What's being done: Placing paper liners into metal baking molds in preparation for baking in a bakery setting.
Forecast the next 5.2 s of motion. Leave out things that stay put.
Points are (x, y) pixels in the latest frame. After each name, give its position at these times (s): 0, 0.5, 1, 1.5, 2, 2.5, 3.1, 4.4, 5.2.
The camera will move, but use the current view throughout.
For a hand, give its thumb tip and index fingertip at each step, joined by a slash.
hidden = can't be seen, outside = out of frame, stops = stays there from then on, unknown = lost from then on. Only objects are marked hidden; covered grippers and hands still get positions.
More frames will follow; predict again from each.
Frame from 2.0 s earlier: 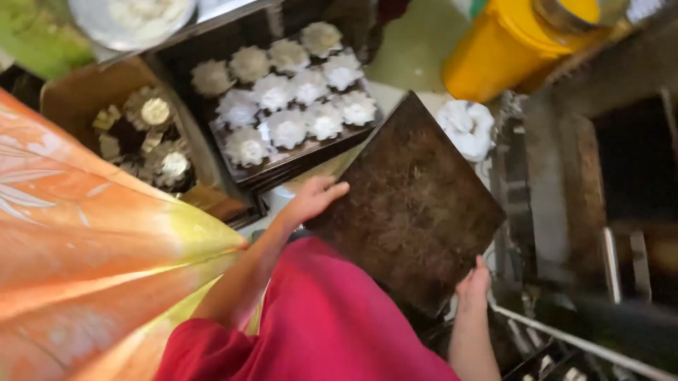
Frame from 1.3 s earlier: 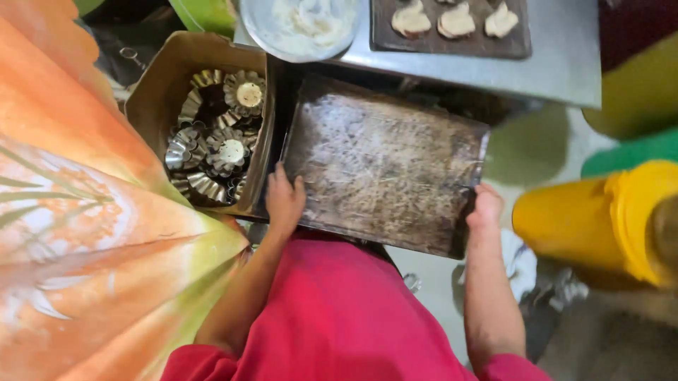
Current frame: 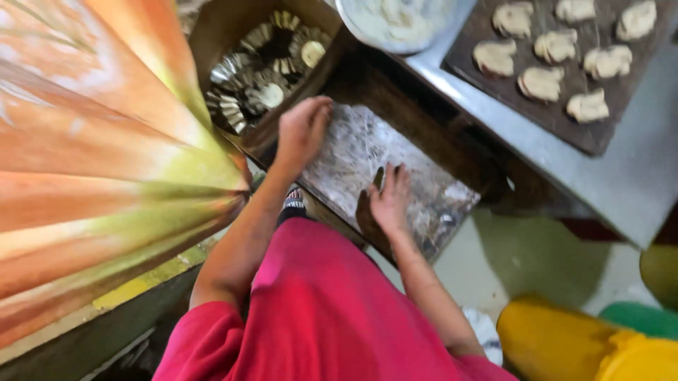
left hand: (325, 109)/(333, 103) (252, 82)/(243, 74) (264, 77)/(255, 75) (289, 94)/(282, 80) (274, 71)/(282, 64) (268, 77)/(278, 72) (278, 94)/(276, 92) (299, 76)/(287, 71) (306, 56)/(292, 62)
right hand: (371, 188)/(390, 163) (357, 180)/(374, 157) (357, 180)/(375, 155) (357, 180)/(374, 156) (356, 175)/(375, 155) (357, 175)/(376, 156) (360, 181)/(377, 156) stops

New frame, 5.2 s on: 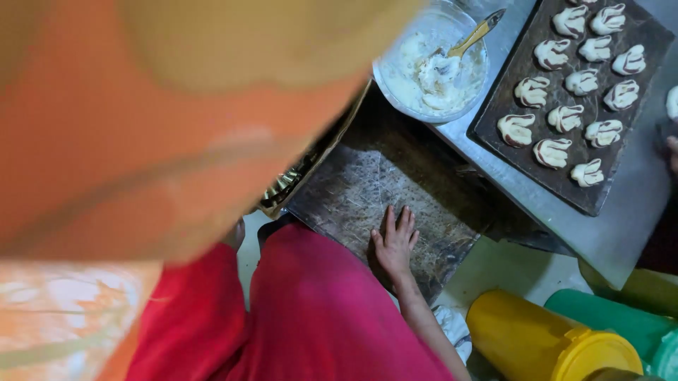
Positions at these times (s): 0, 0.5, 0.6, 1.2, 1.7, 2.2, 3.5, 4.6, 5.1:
fluted metal mold: hidden hidden hidden hidden hidden hidden hidden (443, 233) (444, 214)
stack of fluted metal molds: (326, 101) (328, 101) (326, 101) (318, 104) (317, 105) (306, 106) (430, 248) (430, 253) (427, 255)
left hand: (313, 102)/(294, 104) (327, 97)/(291, 98) (321, 98)/(283, 100) (324, 99)/(298, 84) (319, 100)/(300, 87) (301, 103)/(285, 88) (425, 244)/(413, 222) (453, 224)/(448, 214) (422, 208)/(421, 205)
right hand: (372, 232)/(390, 205) (370, 232)/(388, 207) (370, 232)/(388, 206) (371, 232)/(388, 205) (370, 231)/(387, 205) (368, 234)/(386, 208) (426, 250)/(438, 239) (430, 283)/(454, 261) (451, 234)/(463, 227)

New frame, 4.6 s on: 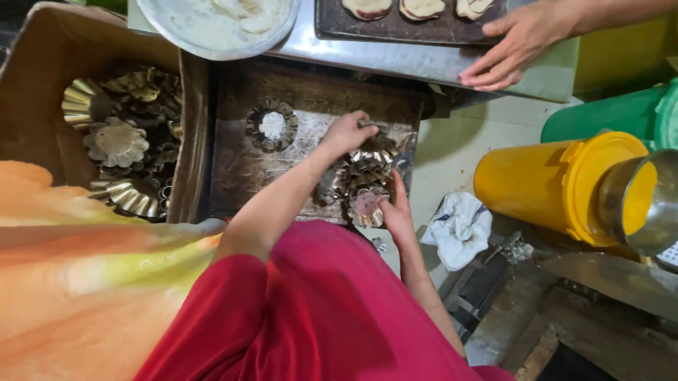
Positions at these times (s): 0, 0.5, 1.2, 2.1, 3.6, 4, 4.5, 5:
fluted metal mold: (272, 125) (272, 125) (272, 125) (254, 112) (242, 102) stops
fluted metal mold: (373, 146) (364, 127) (384, 100) (392, 112) stops
fluted metal mold: hidden (320, 180) (320, 180) (320, 180) (299, 178) (286, 175) (262, 170) (262, 170)
fluted metal mold: hidden hidden hidden hidden (357, 189) (334, 182) (335, 167) (331, 161)
fluted metal mold: (367, 206) (373, 214) (373, 214) (373, 214) (373, 214) (373, 214) (372, 207) (392, 161)
left hand: (378, 131)/(371, 123) (343, 133)/(341, 130) (345, 127)/(343, 119) (284, 130)/(267, 106) (291, 166)/(293, 158) (292, 168)/(285, 151) (343, 192)/(345, 145) (324, 169)/(300, 119)
right hand: (383, 202)/(397, 168) (380, 143)/(392, 128) (397, 115)/(401, 120) (366, 150)/(380, 134) (347, 176)/(347, 168) (356, 144)/(355, 136) (353, 199)/(373, 160) (371, 166)/(407, 135)

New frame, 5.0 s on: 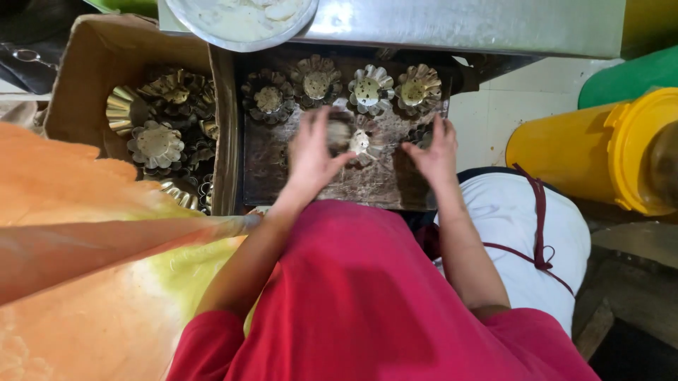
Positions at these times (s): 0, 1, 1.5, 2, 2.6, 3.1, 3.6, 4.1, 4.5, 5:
fluted metal mold: (291, 157) (270, 153) (277, 151) (276, 141) stops
fluted metal mold: (335, 133) (304, 161) (325, 137) stops
fluted metal mold: (361, 145) (368, 141) (368, 141) (368, 141) (368, 141) (368, 141) (377, 141) stops
stack of fluted metal molds: hidden (342, 194) (330, 179) (347, 181) (414, 189) (415, 191) (415, 196) (415, 188) (423, 195) (434, 205)
left hand: (355, 154)/(328, 106) (305, 165)/(279, 142) (300, 165)/(280, 144) (297, 154)/(288, 133) (315, 152)/(309, 139) (341, 149)/(340, 138) (380, 151)/(380, 145) (382, 146)/(383, 144) (389, 143)/(387, 142) (296, 215)/(289, 214)
right hand: (401, 147)/(436, 112) (325, 215)/(318, 173) (312, 152)/(319, 137) (337, 159)/(325, 146) (408, 169)/(434, 154) (349, 192)/(367, 152) (398, 177)/(404, 178) (393, 184)/(403, 179) (388, 171)/(396, 161) (355, 169)/(365, 154)

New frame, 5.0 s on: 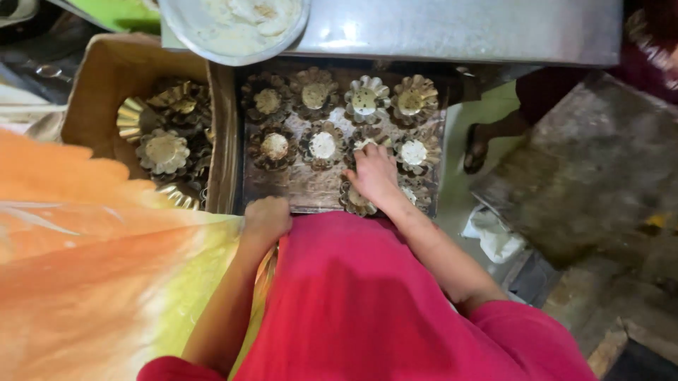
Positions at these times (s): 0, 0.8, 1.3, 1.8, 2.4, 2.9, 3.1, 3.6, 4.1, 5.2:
fluted metal mold: (368, 146) (384, 154) (387, 154) (393, 159) (393, 144) (401, 156) (402, 154) (404, 166) (408, 168) (421, 169)
left hand: (288, 217)/(282, 216) (373, 119)/(389, 105) (363, 115)/(384, 99) (364, 117)/(395, 109) (360, 110)/(382, 97) (381, 128)/(383, 129) (379, 125)/(380, 125) (396, 126)/(405, 125) (385, 146)/(396, 134) (402, 144)/(397, 146)
right hand: (346, 173)/(357, 158) (379, 180)/(386, 145) (424, 147)/(422, 115) (441, 149)/(429, 116) (419, 136)/(412, 115) (427, 128)/(419, 139) (424, 123)/(416, 137) (422, 145)/(412, 139) (417, 141)/(409, 141) (438, 128)/(432, 131)

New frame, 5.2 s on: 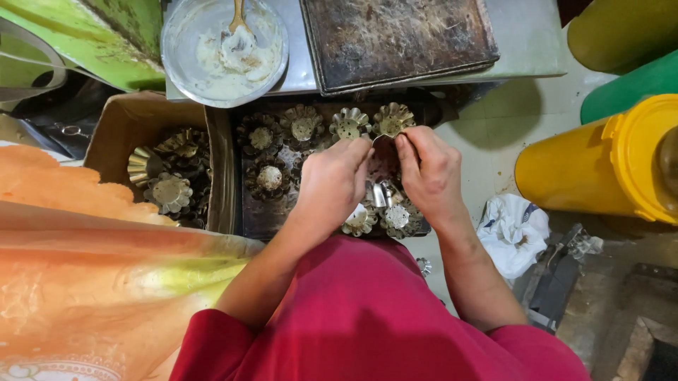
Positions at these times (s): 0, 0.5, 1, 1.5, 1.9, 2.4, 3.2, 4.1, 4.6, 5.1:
fluted metal mold: (383, 169) (378, 164) (388, 165) (387, 169) (388, 166) (386, 153) (391, 164) (378, 151) (379, 147) (380, 158)
left hand: (371, 154)/(368, 157) (363, 152)/(365, 151) (373, 144)/(377, 134) (365, 154)/(368, 157) (368, 156)/(372, 149) (358, 138)/(361, 137) (383, 135)/(386, 124) (359, 130)/(362, 117) (366, 133)/(354, 111) (359, 132)/(366, 121)
right hand: (401, 137)/(397, 141) (395, 133)/(388, 146) (403, 137)/(393, 131) (392, 135)/(395, 143) (389, 128)/(394, 139) (407, 137)/(401, 129) (403, 139)/(397, 133) (399, 158)/(399, 124) (397, 146)/(390, 127) (398, 134)/(393, 132)

